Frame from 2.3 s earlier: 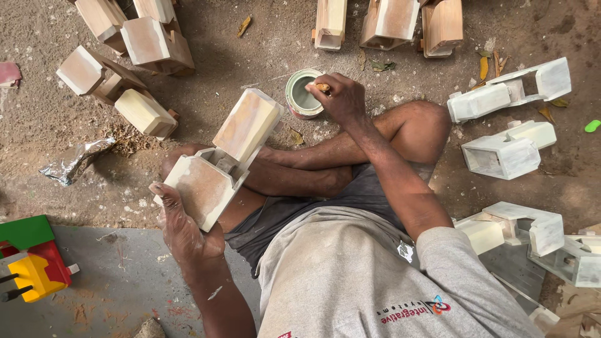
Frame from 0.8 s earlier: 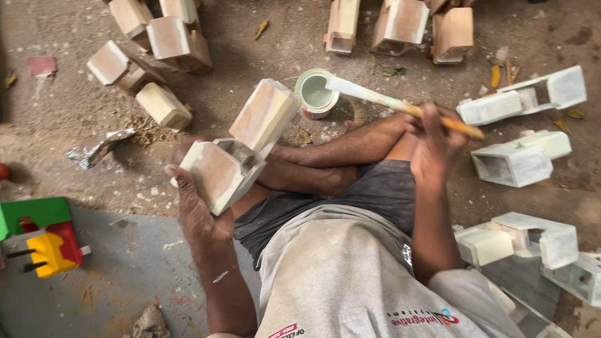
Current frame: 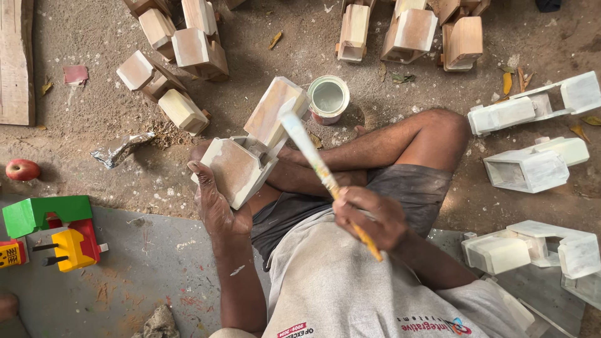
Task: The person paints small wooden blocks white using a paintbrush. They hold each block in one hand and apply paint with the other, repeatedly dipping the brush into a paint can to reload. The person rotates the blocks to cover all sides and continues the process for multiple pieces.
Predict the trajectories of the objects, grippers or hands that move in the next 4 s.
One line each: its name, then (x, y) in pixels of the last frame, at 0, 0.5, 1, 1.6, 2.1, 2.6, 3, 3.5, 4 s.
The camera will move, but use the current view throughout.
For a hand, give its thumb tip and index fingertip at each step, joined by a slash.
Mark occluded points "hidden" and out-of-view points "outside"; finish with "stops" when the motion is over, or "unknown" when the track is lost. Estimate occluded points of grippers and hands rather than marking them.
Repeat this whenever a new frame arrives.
partly white-painted wooden toy truck body: (252, 146) (250, 142) (256, 148) (259, 157) (265, 158) (269, 160) (271, 162) (277, 162) (278, 164)
paintbrush with long orange handle: (329, 180) (338, 167) (378, 160) (411, 132) (408, 137) (391, 129) (426, 110) (441, 113) (448, 106)
left hand: (192, 170)/(207, 148) (189, 167)/(205, 145) (196, 172)/(216, 154) (205, 174)/(232, 166) (211, 174)/(237, 166) (218, 180)/(233, 167) (225, 177)/(245, 169) (230, 179)/(248, 171) (231, 181)/(249, 175)
right hand: (331, 209)/(337, 200) (335, 199)/(341, 189) (404, 174)/(401, 161) (417, 129)/(423, 127) (420, 130)/(430, 128) (410, 120)/(420, 115) (443, 93)/(453, 92) (458, 109)/(473, 100) (453, 112)/(473, 100)

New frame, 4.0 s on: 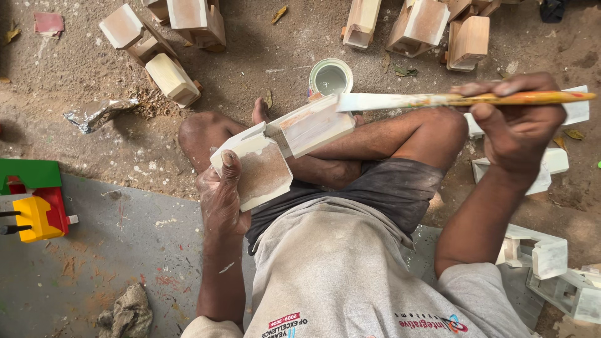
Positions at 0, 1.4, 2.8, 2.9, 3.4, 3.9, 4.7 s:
partly white-painted wooden toy truck body: (279, 144) (282, 145) (274, 150) (270, 149) (261, 148) (254, 147) (239, 150)
paintbrush with long orange handle: (464, 100) (455, 108) (405, 152) (440, 140) (431, 150) (430, 149) (424, 161)
left hand: (228, 156)/(246, 152) (228, 155)/(247, 151) (209, 154)/(227, 152) (204, 155)/(222, 152) (189, 158)/(207, 146) (172, 163)/(194, 149) (141, 179)/(174, 159)
right hand: (469, 106)/(491, 96) (464, 114)/(486, 101) (422, 160)/(438, 151) (450, 151)/(470, 142) (455, 160)/(469, 150) (458, 158)/(470, 152) (448, 169)/(453, 168)

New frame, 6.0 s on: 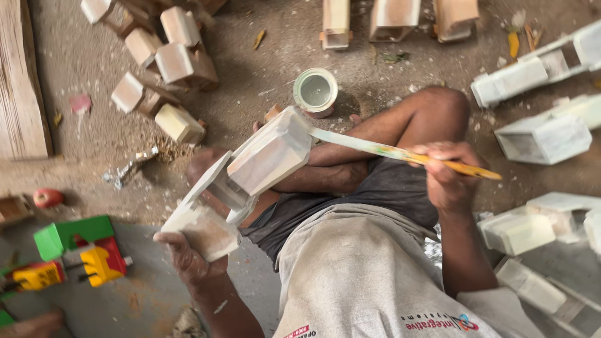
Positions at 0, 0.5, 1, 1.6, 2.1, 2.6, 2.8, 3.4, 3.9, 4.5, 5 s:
partly white-painted wooden toy truck body: (239, 183) (235, 174) (224, 182) (230, 183) (233, 180) (222, 177) (214, 173) (215, 165) (220, 171) (223, 178) (230, 203)
paintbrush with long orange handle: (404, 154) (426, 140) (374, 138) (402, 115) (358, 117) (370, 76) (331, 72) (318, 75) (345, 74) (407, 109) (364, 148)
left hand: (156, 237)/(185, 207) (183, 216)/(199, 195) (178, 218)/(204, 194) (191, 219)/(212, 197) (199, 213)/(219, 195) (183, 216)/(204, 206) (175, 211)/(200, 205) (173, 203)/(196, 197) (179, 210)/(203, 211) (198, 237)/(206, 216) (211, 272)/(219, 244)
right hand: (433, 162)/(436, 159) (467, 142)/(468, 141) (398, 137)/(404, 131) (426, 112)/(435, 111) (377, 112)/(385, 109) (376, 68)/(383, 67) (324, 65)/(330, 62) (303, 67)/(309, 66) (340, 59)/(349, 62) (444, 104)/(451, 95) (400, 144)/(399, 136)

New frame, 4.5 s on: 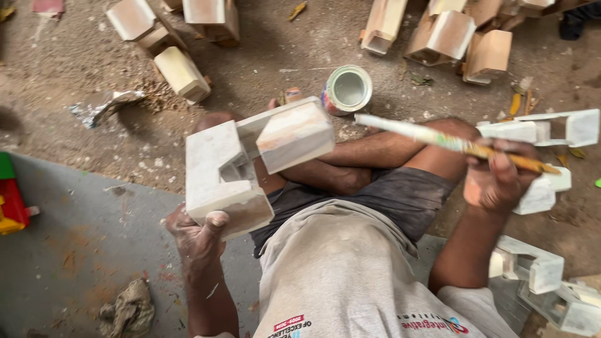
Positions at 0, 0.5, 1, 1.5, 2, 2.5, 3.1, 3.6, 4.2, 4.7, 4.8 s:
partly white-painted wooden toy truck body: (254, 160) (268, 193) (269, 196) (271, 197) (271, 197) (270, 200) (267, 200) (260, 202) (263, 202) stops
paintbrush with long orange handle: (456, 145) (415, 172) (417, 173) (416, 171) (410, 167) (405, 157) (430, 153) (446, 157) (466, 169) (453, 176) (432, 177)
left hand: (217, 220)/(220, 196) (240, 265)/(240, 232) (245, 278)/(244, 242) (245, 280)/(243, 244) (244, 280)/(243, 243) (239, 282)/(237, 245) (235, 288)/(230, 252) (224, 288)/(221, 252) (227, 287)/(222, 251) stops
right hand: (496, 153)/(503, 147) (455, 180)/(457, 172) (466, 183)/(464, 174) (465, 174)/(464, 168) (462, 173)/(458, 162) (456, 158)/(455, 151) (465, 152)/(468, 148) (477, 157)/(479, 155) (505, 173)/(506, 168) (495, 182)/(498, 176) (479, 183)/(481, 177)

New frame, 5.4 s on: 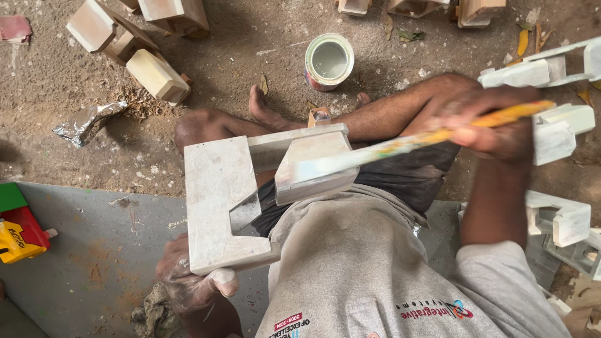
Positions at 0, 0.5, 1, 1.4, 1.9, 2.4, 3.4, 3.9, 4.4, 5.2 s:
paintbrush with long orange handle: (424, 139) (410, 155) (421, 154) (453, 132) (460, 128) (474, 132) (439, 136) (438, 157) (439, 157) (448, 172)
left hand: (229, 282)/(228, 248) (236, 276)/(231, 235) (226, 268)/(219, 241) (232, 276)/(226, 241) (238, 282)/(233, 244) (234, 281)/(232, 248) (231, 276)/(223, 246) (234, 276)/(228, 244) (242, 271)/(235, 244) (244, 270)/(236, 238)
right hand: (469, 132)/(465, 123) (465, 158)/(462, 146) (470, 157)/(475, 144) (499, 131)/(501, 125) (496, 123)/(500, 121) (500, 128)/(503, 130) (474, 146)/(479, 138) (462, 177)/(469, 163) (452, 183)/(460, 169) (476, 194)/(483, 177)

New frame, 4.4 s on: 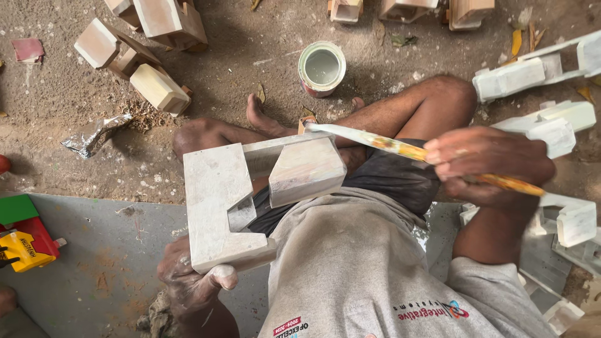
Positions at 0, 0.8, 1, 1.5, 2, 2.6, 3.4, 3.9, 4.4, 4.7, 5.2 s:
partly white-painted wooden toy truck body: (256, 192) (255, 191) (253, 192) (253, 191) (255, 189) (254, 183) (247, 177) (250, 178) (249, 175) (245, 174) (224, 188)
paintbrush with long orange handle: (424, 155) (435, 170) (463, 151) (459, 156) (449, 173) (416, 177) (452, 161) (447, 148) (457, 139) (434, 129) (399, 130)
left hand: (231, 274)/(227, 247) (233, 273)/(228, 242) (234, 276)/(228, 243) (234, 273)/(224, 242) (236, 264)/(228, 236) (231, 247)/(231, 220) (207, 222)/(216, 204) (209, 222)/(218, 203) (199, 217)/(214, 193) (182, 215)/(202, 193) (164, 230)/(184, 207)
right hand: (438, 180)/(446, 166) (464, 190)/(470, 173) (494, 159)/(501, 150) (492, 161)/(494, 151) (467, 176)/(474, 167) (444, 184)/(454, 174) (463, 168)/(471, 162) (462, 153)/(473, 148) (484, 143)/(495, 141) (477, 136)/(483, 134) (441, 135)/(443, 130)

